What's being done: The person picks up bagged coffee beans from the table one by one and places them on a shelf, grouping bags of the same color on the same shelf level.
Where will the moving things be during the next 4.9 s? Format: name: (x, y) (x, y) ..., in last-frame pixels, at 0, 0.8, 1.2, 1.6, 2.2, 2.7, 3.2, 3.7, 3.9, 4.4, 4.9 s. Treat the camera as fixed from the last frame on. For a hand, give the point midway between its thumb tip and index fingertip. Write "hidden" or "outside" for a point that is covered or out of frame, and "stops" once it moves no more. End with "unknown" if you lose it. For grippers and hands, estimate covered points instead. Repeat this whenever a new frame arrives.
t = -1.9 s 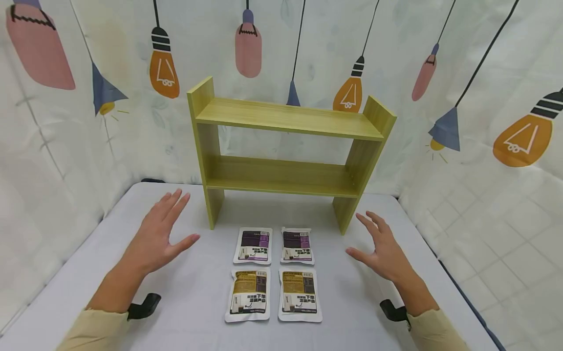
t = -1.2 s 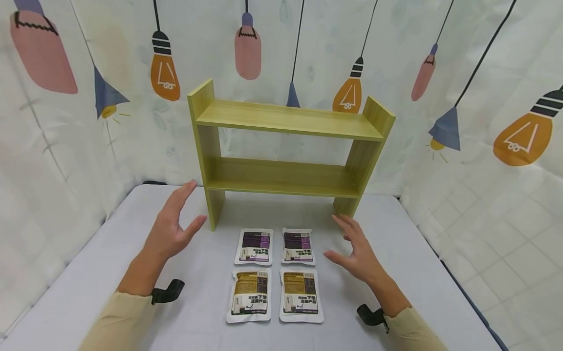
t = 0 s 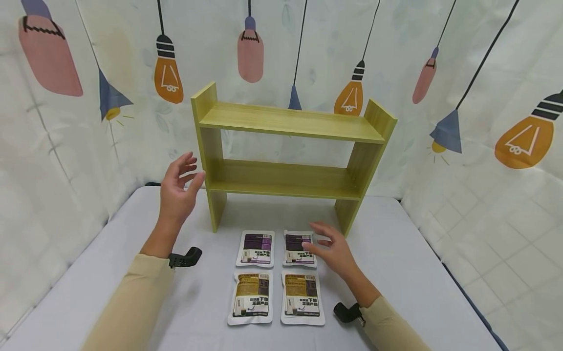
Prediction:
left hand: (186, 163) (190, 153) (192, 150) (195, 150) (197, 151) (197, 153) stops
right hand: (298, 237) (295, 236) (293, 238) (291, 242) (290, 248) (289, 248) (289, 249) (289, 249) (289, 248) (289, 246) (292, 245)

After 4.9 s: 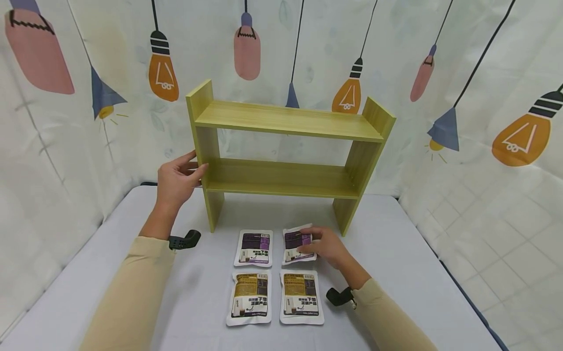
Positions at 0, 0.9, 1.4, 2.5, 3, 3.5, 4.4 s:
purple and white coffee bag: (299, 245) (304, 242) (307, 241) (316, 230) (320, 225) (322, 219) (328, 206)
right hand: (290, 244) (296, 241) (299, 239) (311, 228) (315, 223) (316, 217) (324, 203)

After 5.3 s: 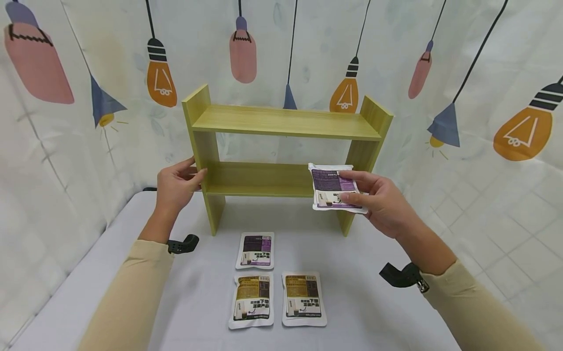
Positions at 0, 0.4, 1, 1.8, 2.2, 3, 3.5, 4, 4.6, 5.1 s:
purple and white coffee bag: (336, 188) (342, 178) (351, 159) (351, 142) (349, 140) (349, 137) (346, 131) (347, 129) (343, 125) (341, 124)
right hand: (332, 185) (340, 175) (347, 152) (350, 137) (349, 136) (349, 136) (347, 130) stops

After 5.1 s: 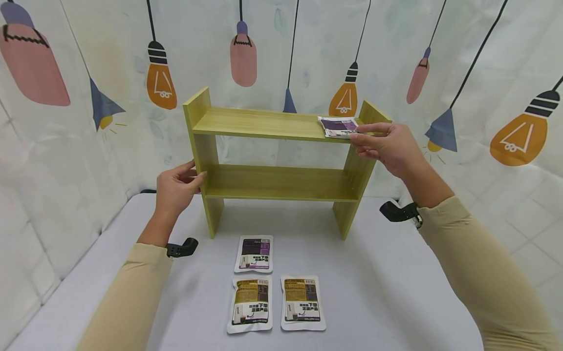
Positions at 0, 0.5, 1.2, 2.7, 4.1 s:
right hand: (346, 131) (347, 130) (345, 129) (348, 136) (327, 186)

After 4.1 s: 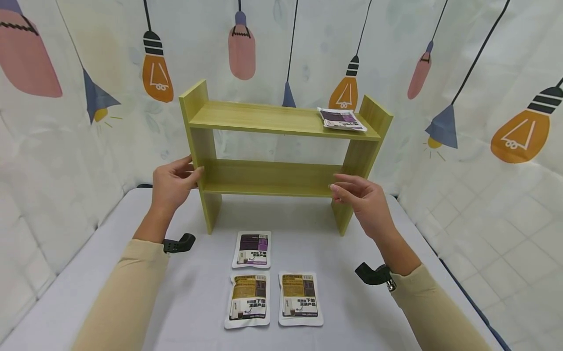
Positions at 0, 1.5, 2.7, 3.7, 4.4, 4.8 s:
right hand: (326, 183) (283, 231) (257, 246) (250, 247) (248, 249) (246, 251)

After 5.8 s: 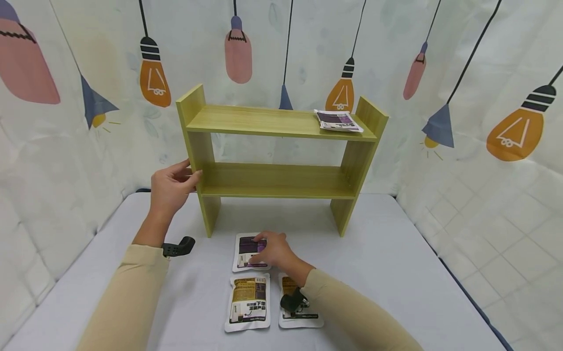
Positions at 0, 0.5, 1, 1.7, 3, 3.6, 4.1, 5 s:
purple and white coffee bag: (252, 252) (251, 252) (252, 251) (251, 250) (254, 246) (258, 243) (261, 242) (265, 241)
right hand: (242, 255) (241, 255) (241, 254) (240, 254) (243, 249) (248, 245) (252, 243) (256, 242)

